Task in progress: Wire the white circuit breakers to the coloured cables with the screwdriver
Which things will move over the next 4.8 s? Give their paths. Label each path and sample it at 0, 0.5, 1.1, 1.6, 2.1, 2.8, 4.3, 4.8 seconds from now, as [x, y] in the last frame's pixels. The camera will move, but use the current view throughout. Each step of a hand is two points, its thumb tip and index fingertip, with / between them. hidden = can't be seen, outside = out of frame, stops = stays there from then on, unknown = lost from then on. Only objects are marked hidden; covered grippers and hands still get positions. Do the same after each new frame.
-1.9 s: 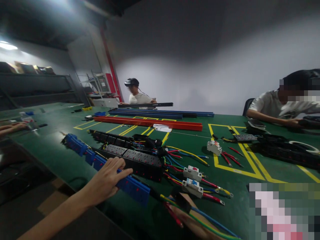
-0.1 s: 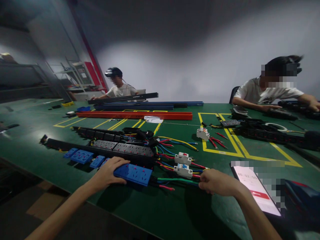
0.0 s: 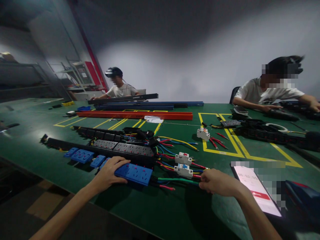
white circuit breaker with orange switch: [203, 135] [203, 135] [203, 135] [203, 135] [203, 135] [203, 134] [203, 181] [206, 187]
left hand: [126, 177]/[129, 161] [131, 180]/[132, 160] [175, 198]/[178, 194] [210, 231]/[201, 220] [204, 219]/[199, 213] [199, 215]/[198, 210] [192, 175]/[192, 163] [196, 183]/[195, 168]
right hand: [202, 185]/[206, 191] [202, 183]/[206, 183] [198, 177]/[207, 182] [204, 153]/[204, 155] [204, 138]/[208, 133] [208, 134]/[210, 133] [217, 189]/[226, 180] [218, 193]/[222, 186]

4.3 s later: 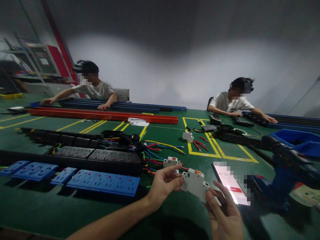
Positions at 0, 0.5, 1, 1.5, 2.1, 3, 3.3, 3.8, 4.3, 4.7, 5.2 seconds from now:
white circuit breaker with orange switch: [195, 185] [197, 190] [194, 196] [191, 200] [185, 201] [173, 194] [173, 194] [173, 194] [169, 193] stops
left hand: [185, 180]/[183, 167] [190, 188]/[186, 172] [185, 186]/[187, 182] [182, 199]/[185, 183] [159, 198]/[162, 187] [156, 195]/[160, 195] [156, 194]/[160, 196] [156, 193]/[160, 195] [152, 190]/[157, 192] [153, 192]/[157, 193] [156, 192]/[158, 195]
right hand: [209, 191]/[214, 181] [208, 194]/[209, 187] [204, 205]/[205, 195] [200, 207]/[199, 200] [194, 207]/[193, 198] [184, 199]/[182, 191] [184, 197]/[181, 190] [184, 197]/[180, 191] [180, 199]/[176, 192] [180, 199]/[176, 190] [178, 198]/[175, 191]

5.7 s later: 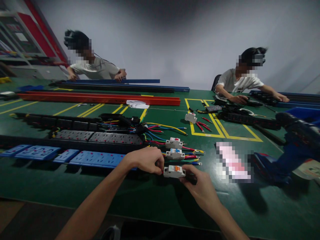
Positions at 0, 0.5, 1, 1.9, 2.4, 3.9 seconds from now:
left hand: [160, 171]/[162, 171] [161, 170]/[167, 166] [163, 163]/[169, 160] [159, 172]/[160, 175] [159, 171]/[157, 173] [126, 163]/[126, 153]

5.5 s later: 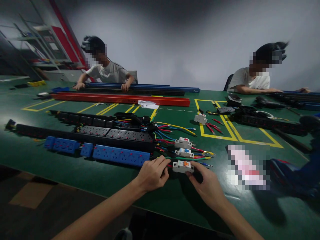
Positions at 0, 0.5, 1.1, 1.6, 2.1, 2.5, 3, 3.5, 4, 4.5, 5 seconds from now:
left hand: [166, 168]/[171, 161] [162, 177]/[164, 179] [167, 167]/[168, 163] [166, 168]/[169, 165] [168, 168]/[170, 166] [169, 169]/[170, 168] [170, 170]/[170, 168] [172, 170]/[171, 163] [167, 169]/[169, 170] [168, 165]/[168, 164] [171, 167]/[168, 164]
right hand: [190, 172]/[189, 163] [246, 175]/[255, 163] [227, 185]/[227, 170] [192, 172]/[187, 166] [193, 171]/[185, 164] [189, 172]/[184, 166] [188, 172]/[184, 165] [188, 172]/[186, 165] [186, 170]/[183, 163] stops

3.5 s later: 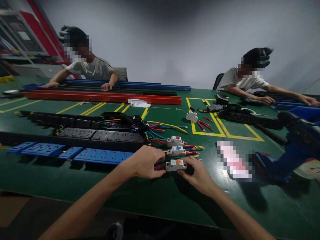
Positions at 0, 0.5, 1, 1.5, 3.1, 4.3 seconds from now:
left hand: [164, 170]/[163, 162] [160, 169]/[161, 170] [160, 164]/[161, 164] [163, 167]/[160, 164] [177, 136]/[178, 130] [173, 138]/[177, 133]

